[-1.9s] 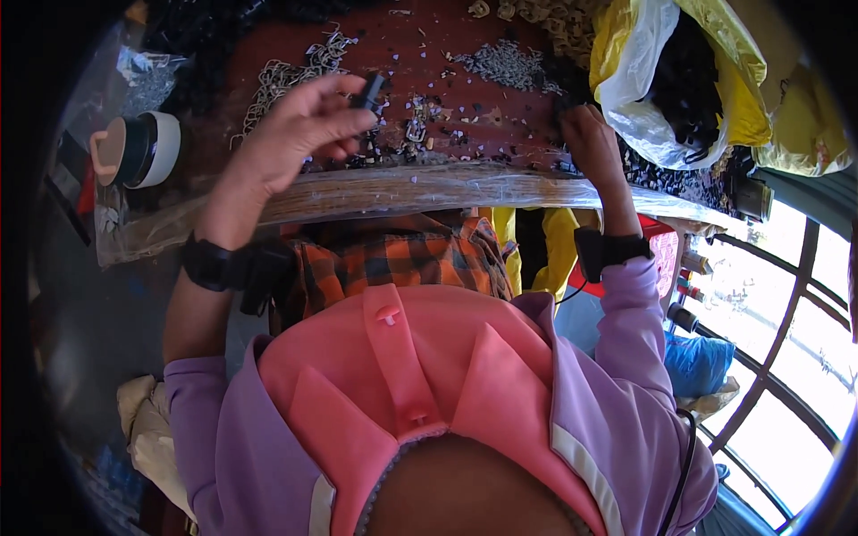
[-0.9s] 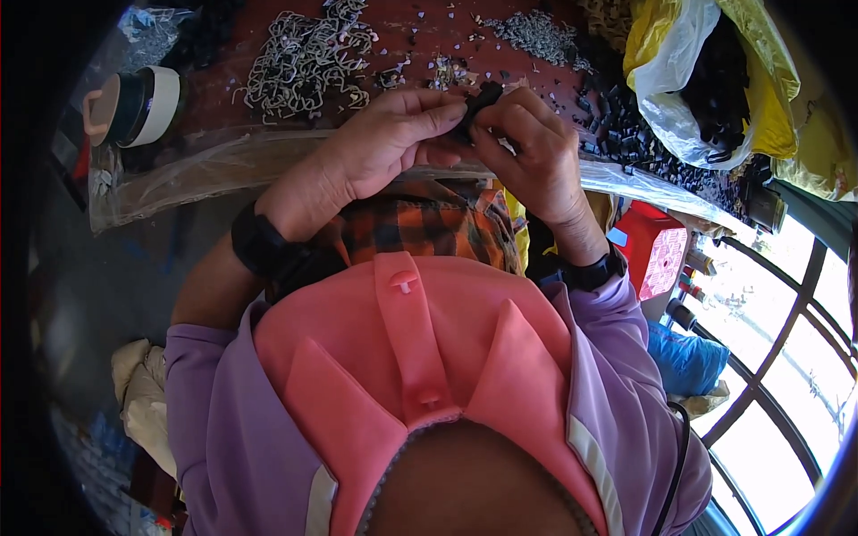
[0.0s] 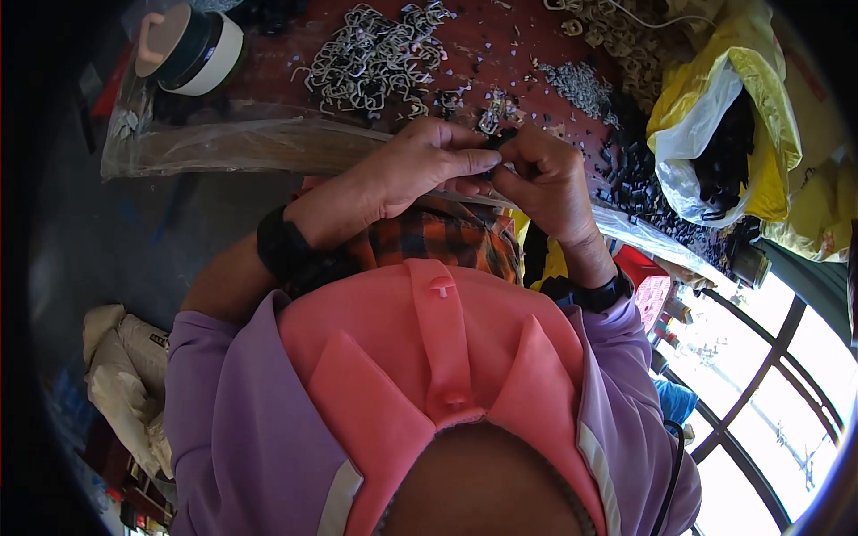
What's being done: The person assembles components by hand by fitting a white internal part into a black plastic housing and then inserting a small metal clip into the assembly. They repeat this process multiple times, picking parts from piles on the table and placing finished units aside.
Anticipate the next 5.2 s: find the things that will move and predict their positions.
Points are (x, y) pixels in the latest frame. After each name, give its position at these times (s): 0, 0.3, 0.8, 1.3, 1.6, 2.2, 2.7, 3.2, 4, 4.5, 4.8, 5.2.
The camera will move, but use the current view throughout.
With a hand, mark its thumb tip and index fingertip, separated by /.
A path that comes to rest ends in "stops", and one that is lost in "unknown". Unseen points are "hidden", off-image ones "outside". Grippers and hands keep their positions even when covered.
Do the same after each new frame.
black plastic housing with stem: (493, 143) (468, 127) (369, 90) (384, 76) (405, 78) (413, 89) (436, 111) (451, 114) (430, 96) (423, 90) (451, 108) (446, 119)
bent metal wire clip: hidden hidden hidden (418, 103) (427, 113) (452, 101) (435, 137) hidden hidden hidden hidden hidden
cream plastic insert: hidden hidden hidden hidden hidden hidden hidden hidden hidden (531, 51) (465, 115) (447, 128)
left hand: (495, 155)/(496, 159) (460, 135)/(470, 140) (344, 101)/(369, 97) (358, 84)/(380, 80) (377, 85)/(403, 83) (384, 95)/(406, 92) (406, 119)/(431, 113) (427, 126)/(445, 122) (404, 105)/(420, 101) (406, 100)/(421, 99) (426, 115)/(444, 115) (423, 127)/(440, 127)
right hand: (498, 168)/(505, 162) (470, 151)/(476, 142) (419, 66)/(414, 52) (431, 86)/(416, 87) (438, 101)/(429, 99) (462, 112)/(461, 106) (448, 134)/(458, 129) (455, 139)/(463, 131) (562, 35)/(574, 27) (546, 48)/(535, 51) (494, 103)/(478, 108) (467, 123)/(463, 122)

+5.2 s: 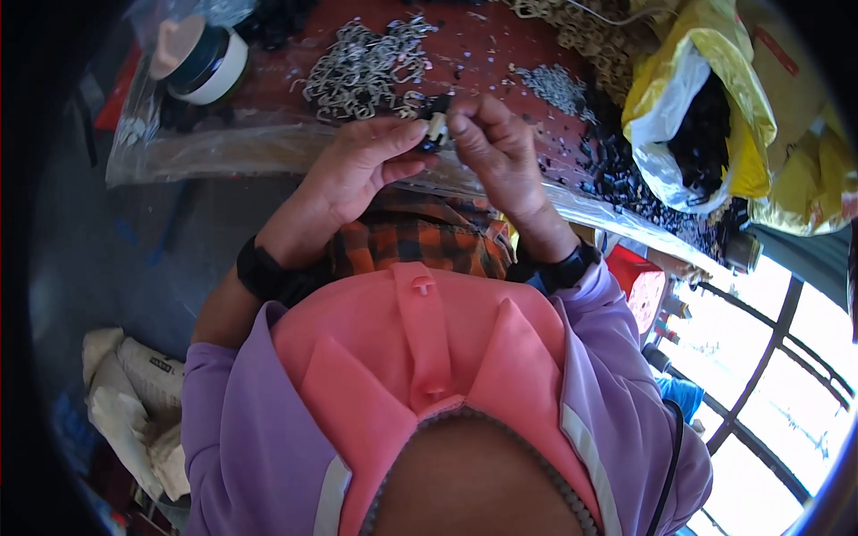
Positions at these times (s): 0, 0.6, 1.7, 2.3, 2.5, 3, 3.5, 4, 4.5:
black plastic housing with stem: (436, 119) (461, 126) (476, 136) (497, 127) (488, 130) (472, 150) (453, 156) (477, 189) hidden
cream plastic insert: (437, 127) (458, 133) hidden (487, 130) (478, 134) hidden hidden hidden hidden
black plastic outer shell: hidden hidden hidden hidden hidden (586, 171) (490, 169) (504, 204) hidden
left hand: (415, 127)/(430, 127) (443, 126)/(455, 132) (467, 140)/(477, 141) (489, 128)/(489, 131) (479, 129)/(481, 127) (462, 142)/(469, 137) (464, 158)/(464, 147) (501, 168)/(502, 150) (355, 30)/outside
right hand: (454, 121)/(450, 121) (588, 133)/(600, 136) (472, 158)/(487, 137) (662, 147)/(674, 133) (655, 138)/(672, 125) (572, 175)/(586, 152) (471, 198)/(474, 160) (490, 229)/(489, 149) (586, 262)/(594, 259)

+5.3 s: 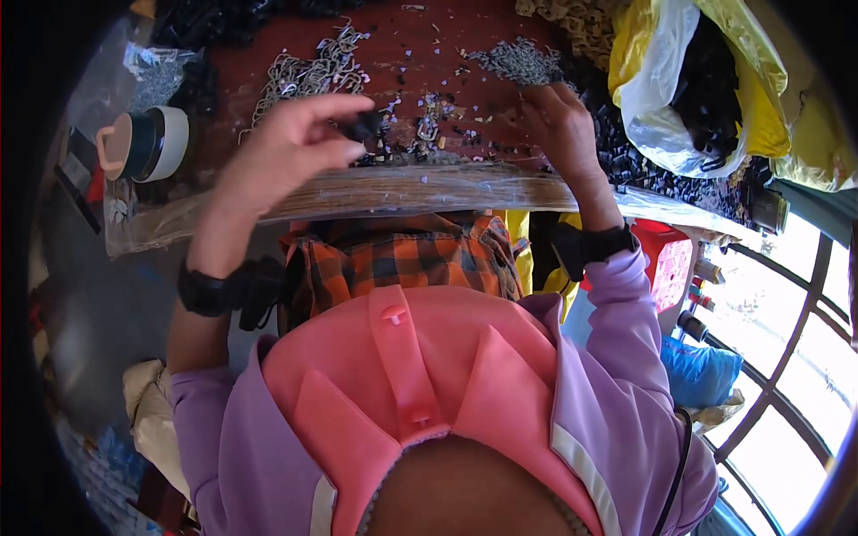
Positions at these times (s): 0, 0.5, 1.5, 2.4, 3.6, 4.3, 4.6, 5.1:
black plastic housing with stem: (359, 127) (381, 125) (424, 123) (452, 146) (322, 122) (298, 117) (304, 104) (323, 106)
bent metal wire clip: hidden hidden hidden hidden hidden (338, 80) (353, 104) (357, 122)
left hand: (359, 130)/(369, 101) (398, 135)/(389, 114) (450, 138)/(449, 138) (428, 146)/(450, 139) (300, 134)/(319, 122) (281, 132)/(299, 121) (282, 120)/(302, 108) (301, 122)/(322, 109)
right hand: (535, 103)/(534, 95) (530, 110)/(531, 103) (464, 143)/(457, 131) (461, 162)/(460, 153) (387, 53)/(378, 36) (352, 76)/(341, 99) (367, 88)/(349, 114) (362, 115)/(354, 127)

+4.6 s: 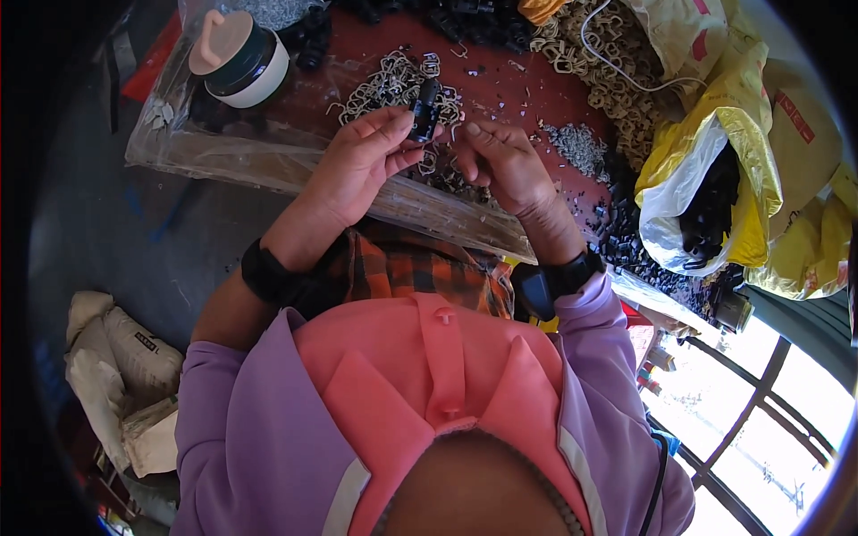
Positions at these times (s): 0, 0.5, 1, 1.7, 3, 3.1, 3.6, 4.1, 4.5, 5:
black plastic housing with stem: (425, 111) (440, 122) (449, 136) (450, 141) (468, 158) (468, 162) (458, 167) (469, 164) (462, 159) (469, 155)
bent metal wire clip: (454, 130) (449, 146) (444, 171) hidden hidden hidden hidden hidden hidden hidden
left hand: (402, 115)/(419, 112) (416, 125)/(435, 123) (422, 134)/(445, 131) (434, 147)/(447, 137) (441, 157)/(459, 153) (441, 161)/(461, 159) (443, 173)/(459, 169) (455, 170)/(467, 166) (441, 164)/(456, 161) (448, 161)/(457, 158)
right hand: (473, 123)/(447, 137) (459, 143)/(442, 149) (452, 161)/(439, 131) (465, 149)/(457, 131) (480, 172)/(488, 171) (481, 176)/(490, 174) (465, 189)/(476, 183) (470, 190)/(485, 184) (593, 112)/(600, 100) (532, 156)/(521, 157)

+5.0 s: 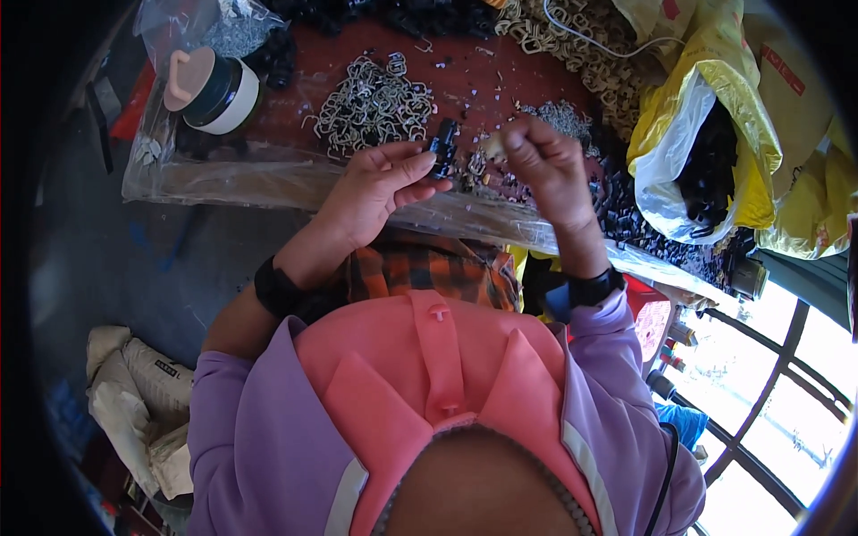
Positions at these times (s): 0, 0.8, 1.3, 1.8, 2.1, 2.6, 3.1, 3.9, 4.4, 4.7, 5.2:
black plastic housing with stem: (442, 149) (447, 165) (440, 157) (438, 155) (453, 140) (450, 129) (465, 143) (470, 169) (475, 181) (470, 165) (468, 169)
cream plastic insert: (492, 145) (444, 169) (436, 165) (434, 164) (453, 155) (450, 142) (463, 157) (464, 173) (464, 183) (459, 168) (451, 170)
small black plastic piece: hidden hidden hidden hidden (534, 147) (470, 137) (479, 144) hidden hidden hidden hidden
left hand: (422, 157)/(432, 153) (435, 173)/(450, 167) (427, 160)/(438, 161) (425, 158)/(438, 158) (445, 155)/(451, 149) (448, 145)/(446, 133) (459, 161)/(459, 143) (449, 168)/(459, 170) (459, 171)/(469, 179) (462, 163)/(468, 161) (454, 170)/(462, 156)
right hand: (505, 139)/(495, 142) (456, 163)/(465, 156) (590, 155)/(596, 146) (594, 149)/(597, 144) (549, 152)/(541, 150) (464, 159)/(466, 160) (482, 155)/(471, 172) (472, 177)/(481, 162) (547, 195)/(570, 176) (672, 165)/(690, 170) (695, 188)/(699, 186)

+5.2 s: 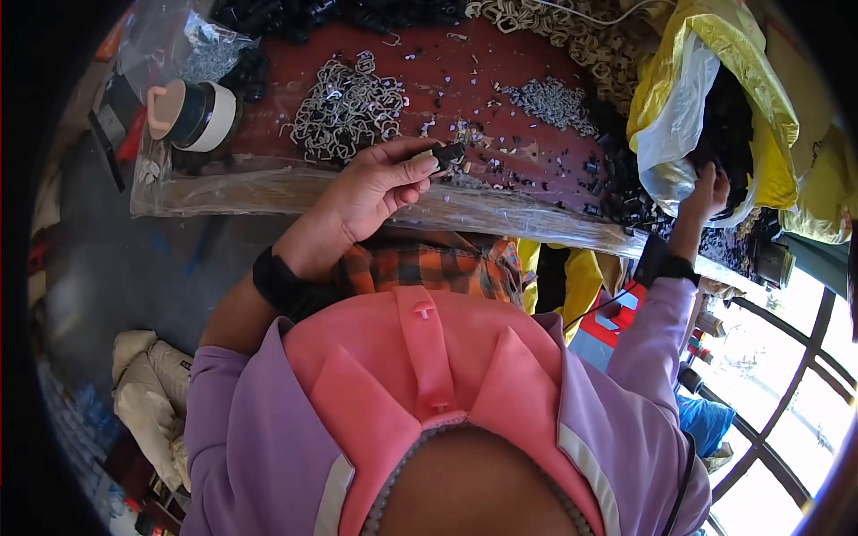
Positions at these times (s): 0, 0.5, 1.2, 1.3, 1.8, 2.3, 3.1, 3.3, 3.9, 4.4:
black plastic housing with stem: (444, 157) (446, 183) (434, 191) (434, 187) (424, 170) (449, 173) hidden hidden hidden hidden
cream plastic insert: (426, 159) (427, 181) hidden hidden hidden hidden hidden hidden hidden hidden
black plastic outer shell: (705, 161) (599, 191) (455, 200) (456, 196) (451, 196) (475, 200) hidden hidden hidden hidden
black plastic housing with stem: hidden hidden hidden hidden hidden hidden hidden hidden (396, 132) (412, 147)
left hand: (427, 159)/(438, 144) (429, 189)/(441, 170) (434, 197)/(433, 191) (437, 189)/(434, 187) (440, 169)/(443, 159) (461, 207)/(463, 166) (371, 45)/(369, 15) (370, 29)/(378, 6) (392, 110)/(398, 127) (406, 144)/(424, 140)
right hand: (711, 165)/(715, 163) (598, 183)/(599, 165) (455, 165)/(450, 168) (459, 161)/(450, 166) (465, 208)/(441, 144) (511, 205)/(453, 146) (574, 291)/(581, 280) (565, 272)/(564, 256) (538, 122)/(539, 114) (528, 126)/(527, 125)

